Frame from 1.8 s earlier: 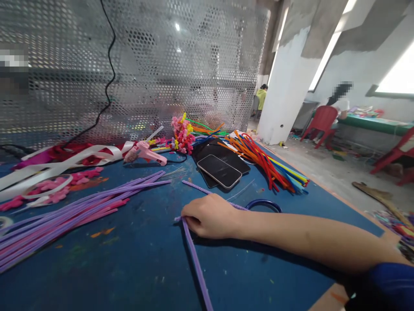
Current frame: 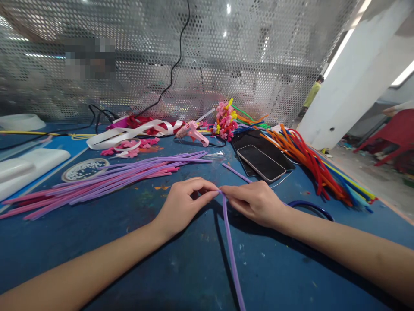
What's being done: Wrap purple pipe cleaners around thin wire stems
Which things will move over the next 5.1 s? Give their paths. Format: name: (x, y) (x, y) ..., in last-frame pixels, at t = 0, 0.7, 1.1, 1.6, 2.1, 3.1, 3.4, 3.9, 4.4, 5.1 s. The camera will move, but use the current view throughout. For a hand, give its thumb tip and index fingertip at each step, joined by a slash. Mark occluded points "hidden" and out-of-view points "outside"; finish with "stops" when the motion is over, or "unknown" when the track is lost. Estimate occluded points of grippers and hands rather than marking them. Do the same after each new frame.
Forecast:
purple pipe cleaner on thin wire stem: (230, 244) (233, 247) (237, 245) (224, 257) (257, 148) (314, 191) (312, 179) (273, 163) (219, 134) (179, 228)
left hand: (217, 191)/(220, 195) (219, 196)/(221, 198) (218, 197)/(220, 199) (218, 199)/(222, 199) (218, 202)/(222, 204) (213, 202)/(207, 208) (213, 190)/(212, 208) (222, 203)/(220, 222) (237, 224)/(244, 232) (220, 199)/(221, 196)
right hand: (229, 199)/(220, 195) (230, 200)/(225, 201) (229, 201)/(223, 198) (226, 201)/(224, 199) (227, 203)/(221, 186) (229, 199)/(224, 197) (229, 192)/(226, 193) (223, 190)/(230, 180) (223, 202)/(206, 174) (226, 184)/(221, 189)

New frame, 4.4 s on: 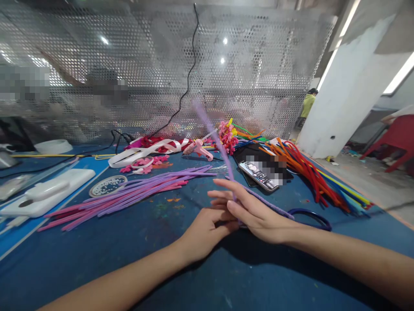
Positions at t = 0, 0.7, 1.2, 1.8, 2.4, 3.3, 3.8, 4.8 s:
purple pipe cleaner on thin wire stem: (223, 153) (195, 229) (191, 239) (212, 247) (203, 171) (165, 222) (173, 228) (216, 172)
left hand: (241, 225)/(248, 233) (227, 205)/(227, 203) (229, 211)/(227, 199) (225, 208)/(223, 201) (224, 196)/(215, 199) (229, 199)/(226, 206) (227, 202)/(229, 198) (230, 204)/(228, 193)
right hand: (229, 205)/(215, 184) (231, 192)/(226, 197) (228, 205)/(232, 210) (230, 205)/(236, 209) (227, 209)/(229, 222) (228, 201)/(226, 210) (230, 197)/(230, 206) (228, 204)/(228, 213)

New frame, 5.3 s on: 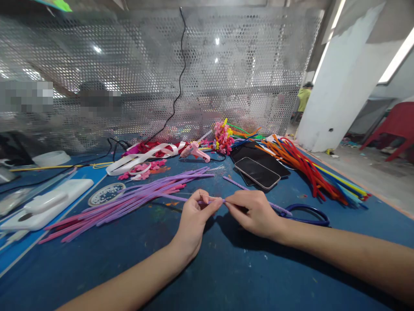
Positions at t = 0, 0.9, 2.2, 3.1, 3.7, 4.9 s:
purple pipe cleaner on thin wire stem: (183, 200) (215, 176) (227, 163) (229, 204) (165, 209) (226, 178)
left hand: (222, 199)/(207, 204) (224, 207)/(219, 209) (223, 204)/(205, 198) (229, 242)/(243, 228) (223, 201)/(221, 206) (222, 202)/(217, 207)
right hand: (227, 207)/(228, 218) (227, 206)/(224, 209) (218, 216)/(222, 220) (229, 247)/(225, 253) (222, 212)/(220, 216) (221, 213)/(220, 218)

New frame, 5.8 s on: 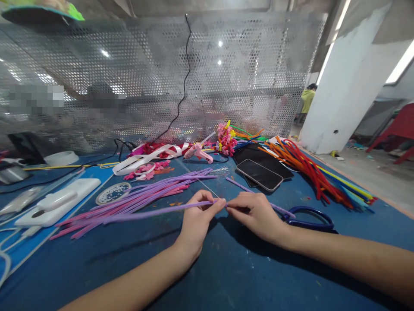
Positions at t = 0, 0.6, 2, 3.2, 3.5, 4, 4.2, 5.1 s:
purple pipe cleaner on thin wire stem: (169, 209) (184, 192) (217, 173) (203, 178) (182, 180) (263, 158) (196, 166) (196, 193)
left hand: (226, 201)/(213, 204) (229, 207)/(220, 206) (225, 203)/(227, 190) (229, 208)/(226, 207) (227, 203)/(226, 206) (223, 199)/(223, 199) (223, 198)/(209, 195) (227, 207)/(222, 203)
right hand: (228, 209)/(226, 218) (223, 220)/(224, 224) (223, 215)/(227, 227) (224, 225)/(224, 230) (221, 218)/(229, 224) (225, 203)/(224, 213) (226, 203)/(224, 211) (226, 204)/(229, 217)

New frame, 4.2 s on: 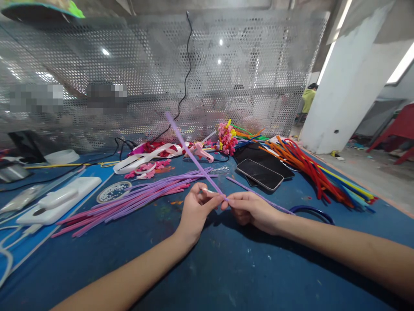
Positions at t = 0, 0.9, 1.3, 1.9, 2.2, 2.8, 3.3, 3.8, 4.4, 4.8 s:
purple pipe cleaner on thin wire stem: (197, 164) (197, 191) (182, 236) (220, 249) (192, 178) (181, 184) (163, 232) (155, 240) (155, 228) (197, 247)
left hand: (224, 197)/(211, 193) (229, 206)/(224, 202) (228, 200)/(229, 203) (223, 208)/(228, 207) (226, 224)/(224, 228) (229, 200)/(226, 202) (229, 209)/(229, 212) (227, 217)/(226, 220) (221, 202)/(225, 205) (222, 214)/(229, 213)
right hand: (228, 201)/(226, 209) (228, 203)/(230, 215) (231, 203)/(228, 213) (230, 207)/(228, 216) (237, 226)/(230, 224) (234, 212)/(229, 219) (234, 201)/(232, 214) (235, 219)/(237, 224) (237, 193)/(233, 207) (234, 222)/(241, 227)

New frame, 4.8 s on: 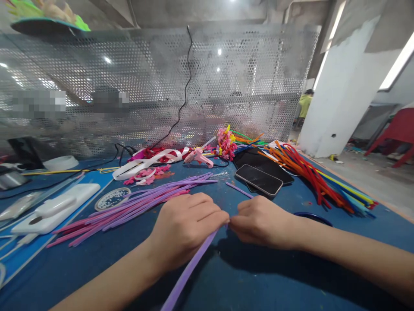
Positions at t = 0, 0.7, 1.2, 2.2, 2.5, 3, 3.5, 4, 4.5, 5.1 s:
purple pipe cleaner on thin wire stem: (197, 256) (205, 193) (193, 241) (208, 197) (207, 194) (205, 192) (206, 195) (212, 200) stops
black smartphone: (259, 180) (259, 180) (259, 180) (259, 180) (259, 180) (259, 180) (259, 180) (261, 179) (293, 186) (290, 182)
left hand: (223, 221)/(230, 221) (223, 216)/(220, 218) (222, 222)/(228, 221) (212, 193)/(208, 198) (214, 192)/(210, 198) (214, 195)/(211, 202) (214, 194)/(212, 201) (216, 197)/(214, 202) stops
right hand: (235, 229)/(242, 234) (230, 253)/(235, 258) (231, 204)/(234, 217) (246, 170)/(241, 168) (251, 152)/(250, 149) (247, 148)/(248, 147) (249, 148)/(251, 147) (253, 183)/(259, 170) (274, 179)/(262, 177) (260, 157)/(248, 155)

